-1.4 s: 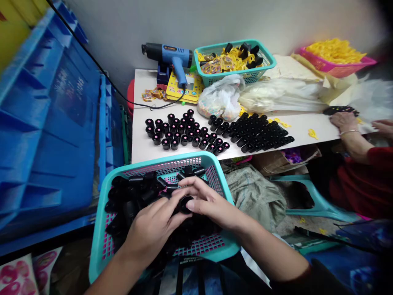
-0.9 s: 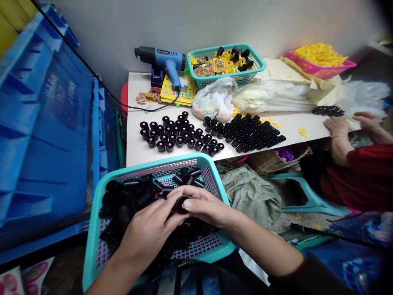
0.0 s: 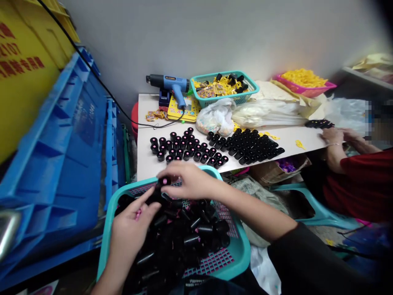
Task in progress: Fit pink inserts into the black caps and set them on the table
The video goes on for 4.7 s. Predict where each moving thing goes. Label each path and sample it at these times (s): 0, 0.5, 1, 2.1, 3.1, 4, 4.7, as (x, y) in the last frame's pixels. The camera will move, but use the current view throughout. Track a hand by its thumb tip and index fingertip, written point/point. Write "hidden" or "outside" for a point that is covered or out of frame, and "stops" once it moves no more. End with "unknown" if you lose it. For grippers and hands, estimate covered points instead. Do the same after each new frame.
black plastic cap: (164, 183) (163, 170) (162, 162) stops
black plastic cap: hidden hidden hidden (194, 208) (200, 214) (202, 221) (203, 221)
handful of pink inserts: (138, 215) (153, 208) (163, 210) hidden (179, 204) stops
left hand: (154, 200)/(152, 194) (147, 195)/(161, 188) (161, 193)/(174, 187) (189, 216)/(187, 202) (194, 200)/(195, 222) (208, 228)/(199, 217) (207, 229)/(200, 215)
right hand: (164, 189)/(156, 179) (153, 176)/(152, 172) (171, 206)/(172, 200) (204, 204)/(201, 204) (209, 212)/(206, 213) (203, 220)/(195, 212) (207, 219)/(191, 210)

